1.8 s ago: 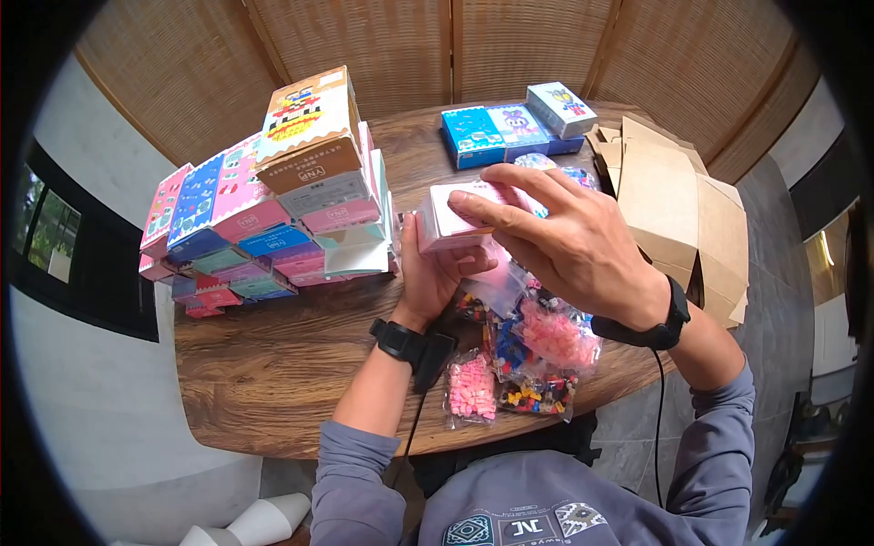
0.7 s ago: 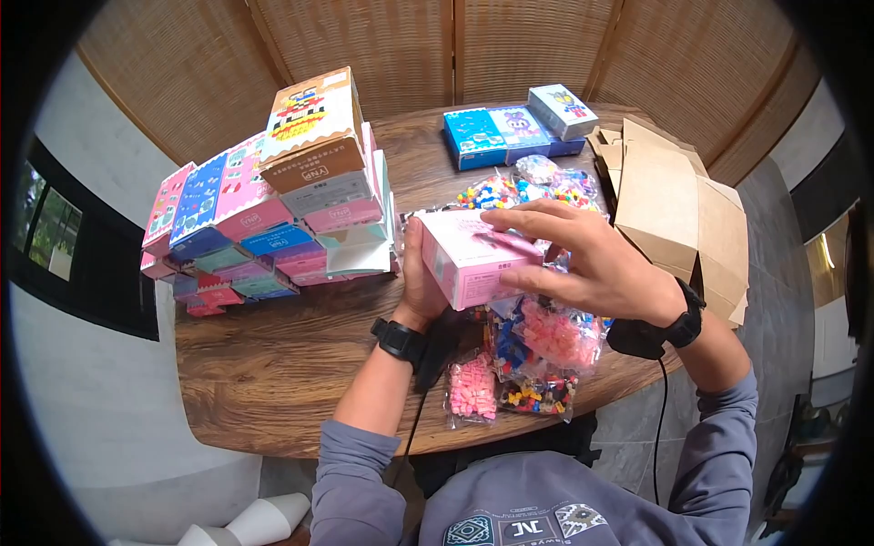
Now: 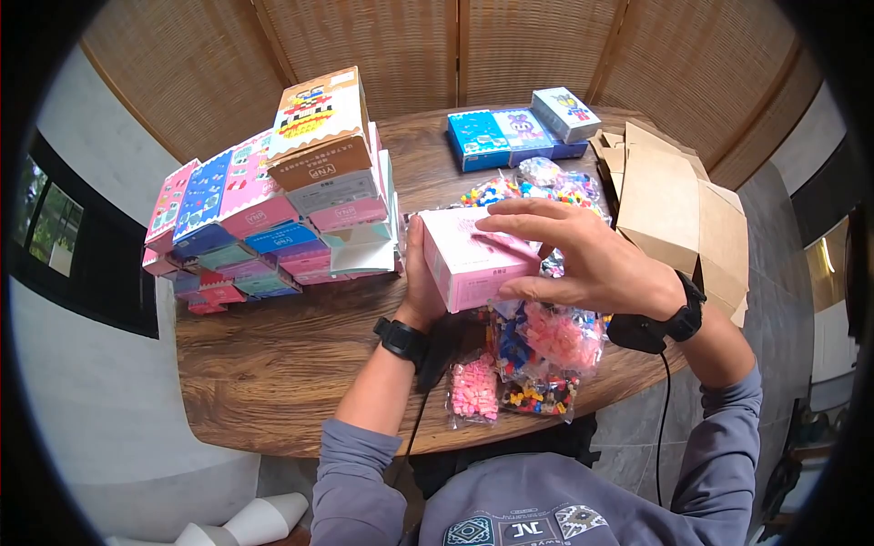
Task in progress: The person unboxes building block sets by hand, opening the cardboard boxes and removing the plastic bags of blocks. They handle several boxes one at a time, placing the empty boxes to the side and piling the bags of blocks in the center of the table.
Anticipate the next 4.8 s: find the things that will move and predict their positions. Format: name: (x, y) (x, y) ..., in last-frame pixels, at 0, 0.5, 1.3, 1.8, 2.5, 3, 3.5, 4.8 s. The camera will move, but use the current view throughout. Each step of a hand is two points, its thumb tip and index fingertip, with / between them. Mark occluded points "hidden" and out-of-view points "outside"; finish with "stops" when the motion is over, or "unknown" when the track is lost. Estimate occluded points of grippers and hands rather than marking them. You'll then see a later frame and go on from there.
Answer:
pink bear box: (477, 258) (483, 271) (474, 266) (477, 261) (487, 278) (540, 263) (373, 70) (237, 163)
left hand: (406, 213)/(477, 212) (404, 219)/(477, 217) (401, 219)/(478, 217) (402, 219)/(470, 213) (409, 225)/(480, 223) (405, 216)/(477, 217) (421, 216)/(481, 220) (434, 220)/(483, 221)
right hand: (510, 294)/(485, 226) (515, 323)/(479, 225) (514, 312)/(474, 245) (511, 307)/(484, 234) (522, 337)/(469, 232) (581, 324)/(535, 207) (382, 139)/outside (316, 55)/outside

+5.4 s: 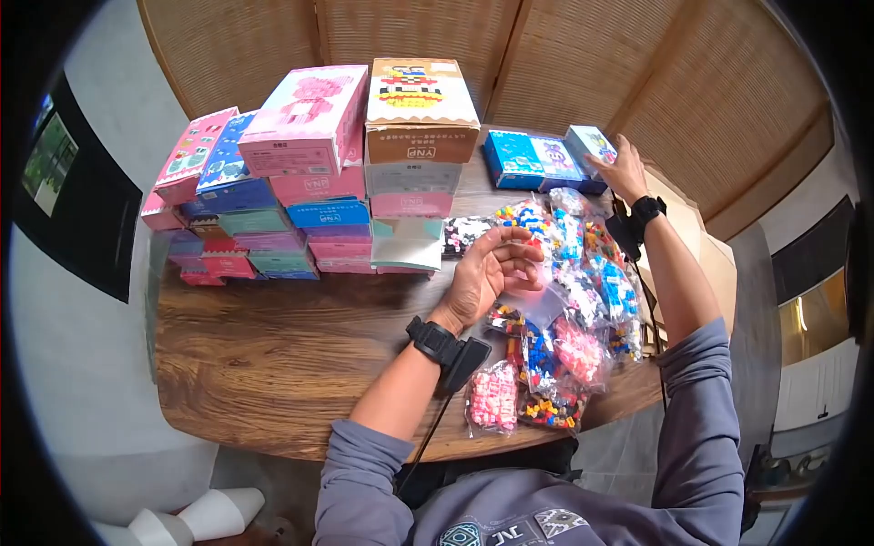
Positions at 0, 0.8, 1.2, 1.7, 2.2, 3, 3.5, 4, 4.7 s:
small grey box with colorful figure: (591, 149) (588, 150) (561, 225) (542, 247) (546, 255) (544, 263) (545, 260) (542, 259) (570, 261)
bag of red, yellow and white blocks: hidden hidden hidden hidden hidden hidden hidden (523, 258) (579, 267)
left hand: (490, 227)/(529, 237) (495, 230)/(525, 231) (504, 242)/(518, 209) (502, 236)/(506, 214) (500, 232)/(515, 213) (492, 234)/(510, 221) (487, 230)/(507, 221) (496, 235)/(502, 219) unknown
right hand: (587, 157)/(621, 136) (604, 151)/(619, 149) (603, 232)/(602, 210) (589, 292)/(610, 217) (595, 289)/(610, 247) (598, 289)/(616, 257) (608, 276)/(627, 251) (610, 276)/(628, 258) (600, 284)/(611, 272)

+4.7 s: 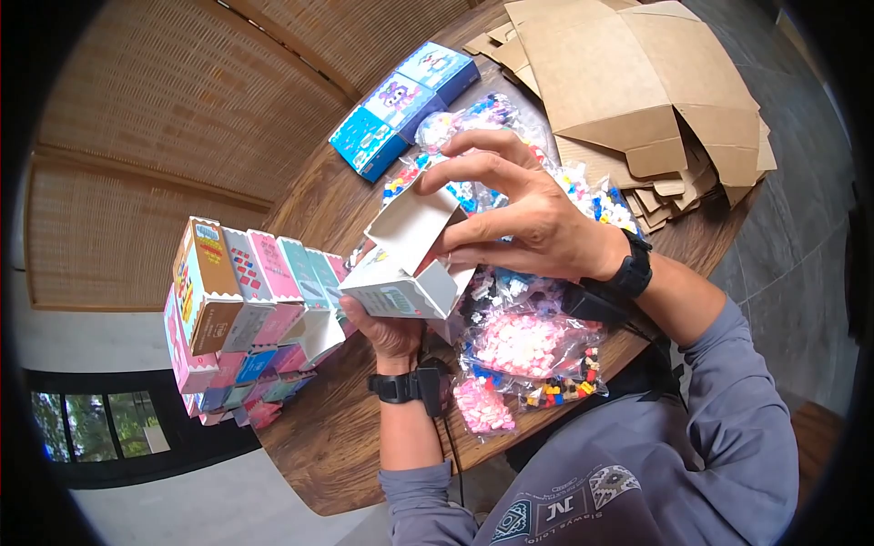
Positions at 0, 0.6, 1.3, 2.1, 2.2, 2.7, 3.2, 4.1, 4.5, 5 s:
small grey box with colorful figure: (402, 270) (359, 278) (365, 295) (394, 272) (398, 258) (401, 272) (382, 352) (173, 439) (176, 403) (183, 394)
bag of red, yellow and white blocks: (437, 248) (472, 193) (450, 211) stops
right hand: (460, 264)/(453, 246) (539, 155)/(524, 133) (481, 224)/(468, 198) (484, 248)/(449, 221) (481, 236)/(450, 205) (487, 258)/(452, 239) (498, 339)/(471, 380) (485, 250)/(445, 262) (482, 249)/(438, 265) (484, 258)/(440, 265)

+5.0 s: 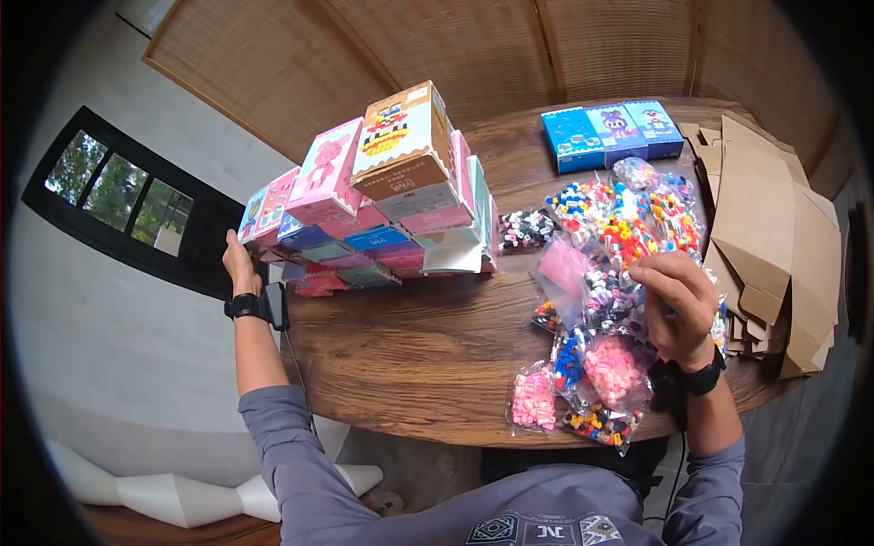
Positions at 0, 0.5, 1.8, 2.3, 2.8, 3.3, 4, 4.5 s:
bright blue box: (572, 138) (572, 138) (572, 138) (572, 138) (557, 133) (554, 220) (545, 270) (543, 263)
left hand: (230, 228)/(247, 231) (209, 242)/(218, 239) (530, 235)/(547, 232) (531, 236)/(546, 231) (530, 236)/(547, 230) (499, 239)/(540, 206) (488, 244)/(548, 226) (486, 241)/(545, 226)
right hand: (651, 284)/(637, 268) (647, 287)/(639, 269) (657, 267)/(647, 246) (599, 154)/(554, 90) (578, 161)/(535, 98) (605, 272)/(516, 161) (575, 301)/(555, 245) (587, 306)/(576, 285)

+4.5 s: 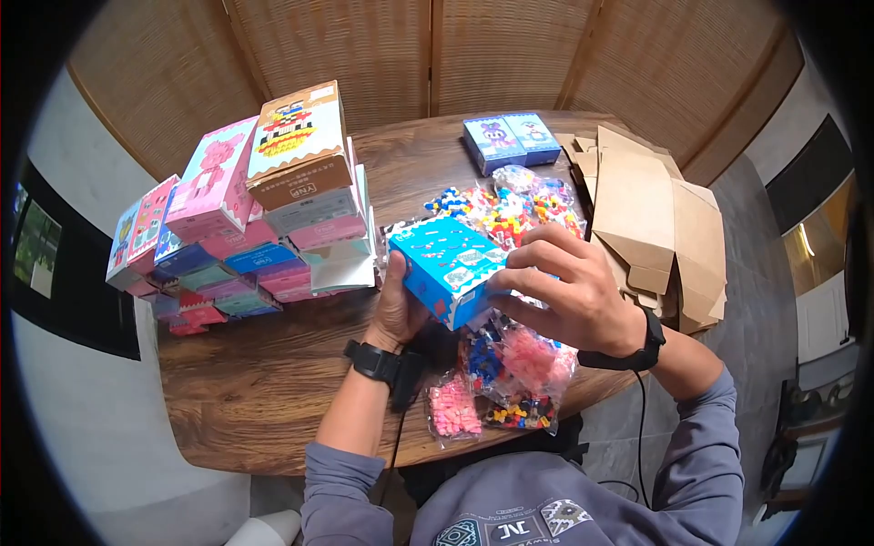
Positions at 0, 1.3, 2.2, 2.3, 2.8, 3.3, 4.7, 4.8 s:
bright blue box: (449, 268) (456, 269) (459, 271) (456, 270) (466, 274) (450, 271) (438, 279) (442, 278)
bag of purple and white blocks: hidden hidden hidden hidden (488, 300) (511, 313) (530, 289) (530, 289)
left hand: (387, 250)/(436, 233) (390, 245)/(437, 231) (390, 249)/(441, 235) (390, 249)/(439, 235) (401, 248)/(448, 239) (382, 240)/(441, 236) (356, 247)/(439, 235) (351, 249)/(442, 231)
right hand: (505, 301)/(499, 281) (523, 325)/(522, 311) (510, 309)/(499, 285) (511, 307)/(496, 280) (533, 309)/(515, 280) (561, 320)/(561, 303) (538, 311)/(534, 257) (518, 336)/(506, 250)

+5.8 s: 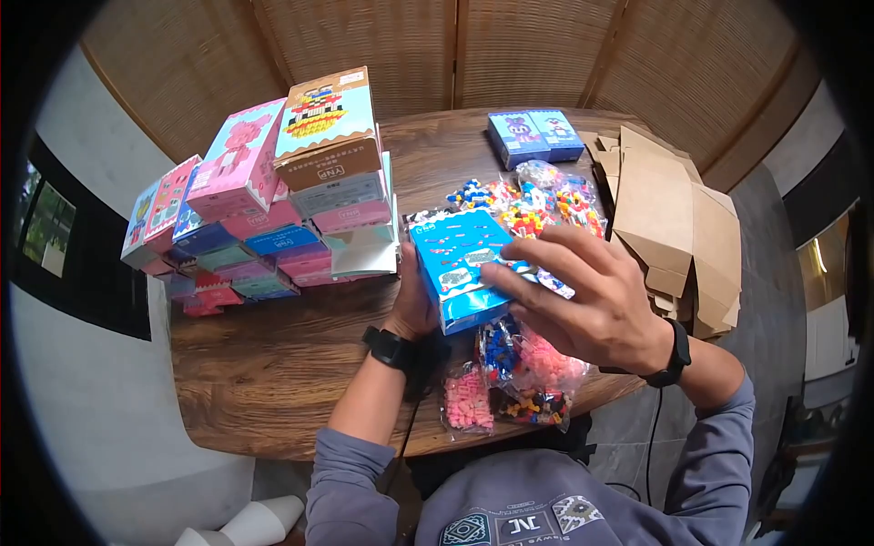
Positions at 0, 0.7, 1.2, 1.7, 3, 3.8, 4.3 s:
bright blue box: (468, 268) (472, 268) (473, 273) (480, 279) (173, 178) (188, 187) (188, 187)
left hand: (386, 237)/(467, 226) (395, 239)/(469, 229) (394, 241)/(474, 229) (396, 245)/(472, 231) (127, 197)/(145, 204) (319, 325)/(345, 277) (447, 234)/(460, 226)
right hand: (522, 305)/(493, 275) (520, 310)/(514, 297) (515, 303)/(521, 268) (570, 292)/(551, 260) (642, 347)/(632, 312) (650, 240)/(640, 217) (574, 153)/(569, 137)

